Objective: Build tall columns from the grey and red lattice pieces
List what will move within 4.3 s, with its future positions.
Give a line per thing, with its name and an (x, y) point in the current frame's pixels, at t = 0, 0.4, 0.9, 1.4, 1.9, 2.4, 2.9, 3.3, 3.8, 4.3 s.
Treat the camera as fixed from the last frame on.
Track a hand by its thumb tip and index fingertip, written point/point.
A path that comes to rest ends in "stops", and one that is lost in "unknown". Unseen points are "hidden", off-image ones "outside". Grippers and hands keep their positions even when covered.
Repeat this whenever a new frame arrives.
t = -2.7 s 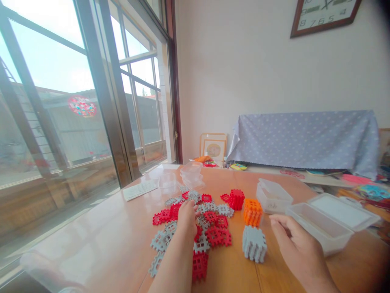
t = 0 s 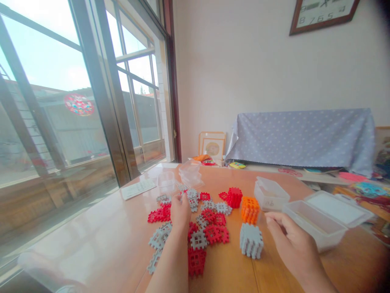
solid grey toothed tile: hidden hidden hidden hidden (217, 202) (244, 223) (253, 224) (253, 229) (251, 232) (251, 232)
pile of red and grey lattice pieces: (193, 222) (192, 223) (194, 223) (194, 223) (183, 221) stops
left hand: (184, 194)/(182, 197) (193, 209)/(194, 209) (191, 213)/(192, 212) (192, 206)/(192, 207) (212, 198)/(209, 204) (237, 214)/(233, 221) (234, 214)/(233, 217) (235, 216)/(233, 219) (237, 220)/(233, 223) (229, 221)/(229, 222)
right hand: (270, 221)/(266, 219) (271, 220)/(267, 218) (272, 220)/(268, 219) (272, 219)/(268, 217) (270, 220)/(266, 214) (255, 238)/(250, 212) (260, 236)/(255, 217) (259, 241)/(254, 221) (265, 228)/(262, 221) (266, 224)/(270, 232)

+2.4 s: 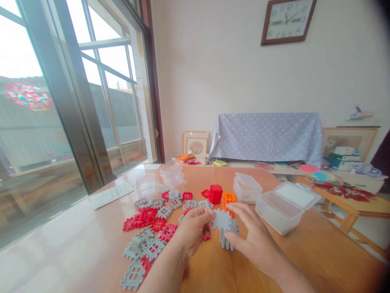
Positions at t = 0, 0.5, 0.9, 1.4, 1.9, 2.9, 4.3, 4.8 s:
solid grey toothed tile: (222, 219) (230, 219) (230, 223) (227, 227) stops
left hand: (216, 212)/(213, 218) (213, 212)/(212, 214) (214, 213)/(212, 217) (216, 217)/(213, 220) (209, 219)/(209, 220) (188, 207)/(188, 208) (184, 201)/(183, 196) (178, 261)/(170, 214)
right hand: (232, 232)/(228, 208) (237, 229)/(233, 211) (236, 235)/(232, 216) (241, 221)/(238, 215) (242, 217)/(245, 224) (231, 214)/(232, 228) (238, 222)/(244, 236) (234, 228)/(242, 242)

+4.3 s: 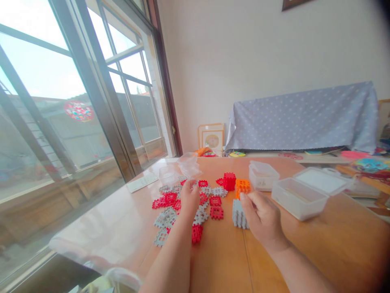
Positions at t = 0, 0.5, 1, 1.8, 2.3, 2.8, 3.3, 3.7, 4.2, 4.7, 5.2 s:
solid grey toothed tile: hidden hidden hidden hidden hidden hidden hidden hidden (212, 191) (232, 191) (237, 196)
pile of red and grey lattice pieces: (189, 208) (189, 208) (187, 202) (187, 205) (187, 202) (188, 201) (187, 199) (186, 199) (180, 199) stops
left hand: (198, 185)/(196, 180) (193, 226)/(185, 194) (195, 218)/(195, 207) (178, 213)/(176, 207) (179, 228)/(181, 224) (171, 198)/(168, 188) (178, 216)/(178, 219) (173, 199)/(173, 205) (205, 194)/(204, 197) (224, 192)/(224, 195) (224, 194)/(225, 195)
right hand: (244, 199)/(250, 211) (240, 203)/(247, 216) (237, 205)/(246, 216) (236, 205)/(244, 217) (234, 206)/(243, 217) unknown

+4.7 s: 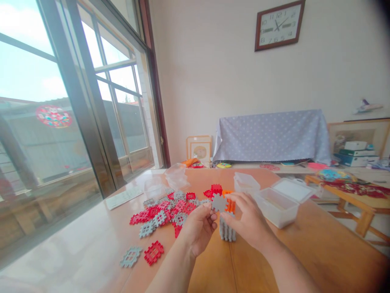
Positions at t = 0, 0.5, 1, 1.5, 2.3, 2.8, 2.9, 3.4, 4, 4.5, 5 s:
solid grey toothed tile: (219, 203) (224, 208) (227, 215) (228, 215) (229, 221) stops
left hand: (211, 205)/(212, 208) (211, 207)/(213, 208) (217, 216)/(216, 215) (218, 216)/(216, 215) (209, 213)/(209, 213) (197, 206)/(197, 209) (180, 201)/(180, 199) (127, 204)/(130, 203) (135, 205)/(138, 204) (134, 203)/(137, 204) (138, 203)/(140, 202)
right hand: (226, 212)/(226, 198) (233, 215)/(230, 203) (235, 221)/(231, 211) (236, 221)/(231, 209) (224, 220)/(229, 227) (197, 209)/(198, 219) (190, 203)/(190, 212) (176, 219)/(178, 211) (156, 226)/(156, 210) (151, 216)/(153, 206) (161, 224)/(162, 221)

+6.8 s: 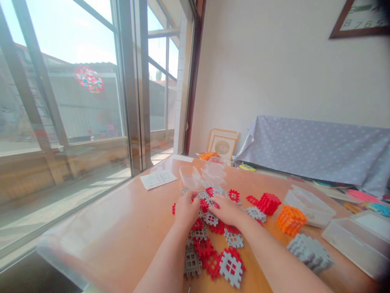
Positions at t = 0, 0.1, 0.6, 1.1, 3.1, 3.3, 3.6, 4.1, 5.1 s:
pile of red and grey lattice pieces: (213, 229) (213, 229) (215, 233) (216, 235) (219, 235) (219, 235) (220, 237) (218, 237) (218, 233)
left hand: (197, 199)/(199, 196) (197, 201)/(200, 198) (205, 207)/(205, 201) (200, 206)/(203, 203) (202, 204)/(204, 206) (201, 208)/(204, 206) (201, 208)/(205, 206) (208, 211)/(209, 207) (211, 212)/(211, 207)
right hand: (211, 208)/(210, 200) (214, 209)/(212, 205) (214, 192)/(215, 189) (213, 203)/(212, 196) (230, 191)/(232, 191) unknown

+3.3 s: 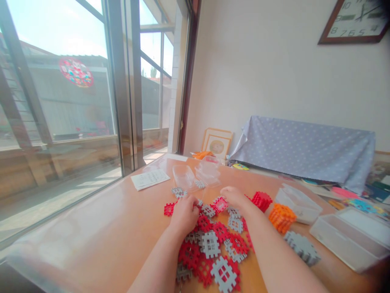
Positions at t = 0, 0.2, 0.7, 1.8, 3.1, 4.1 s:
left hand: (194, 208)/(198, 207) (194, 209)/(199, 207) (201, 212)/(202, 207) (204, 213)/(205, 207) (209, 207)/(207, 210) (184, 193)/(182, 189)

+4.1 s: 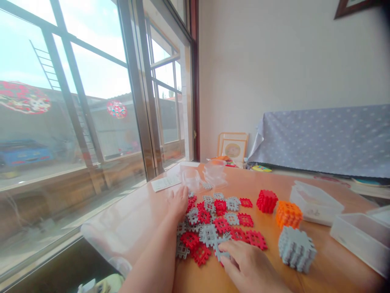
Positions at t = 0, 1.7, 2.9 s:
pile of red and grey lattice pieces: (210, 226) (212, 226) (227, 229)
left hand: (187, 191)/(186, 189) (185, 185)/(196, 186) (209, 247)/(197, 219)

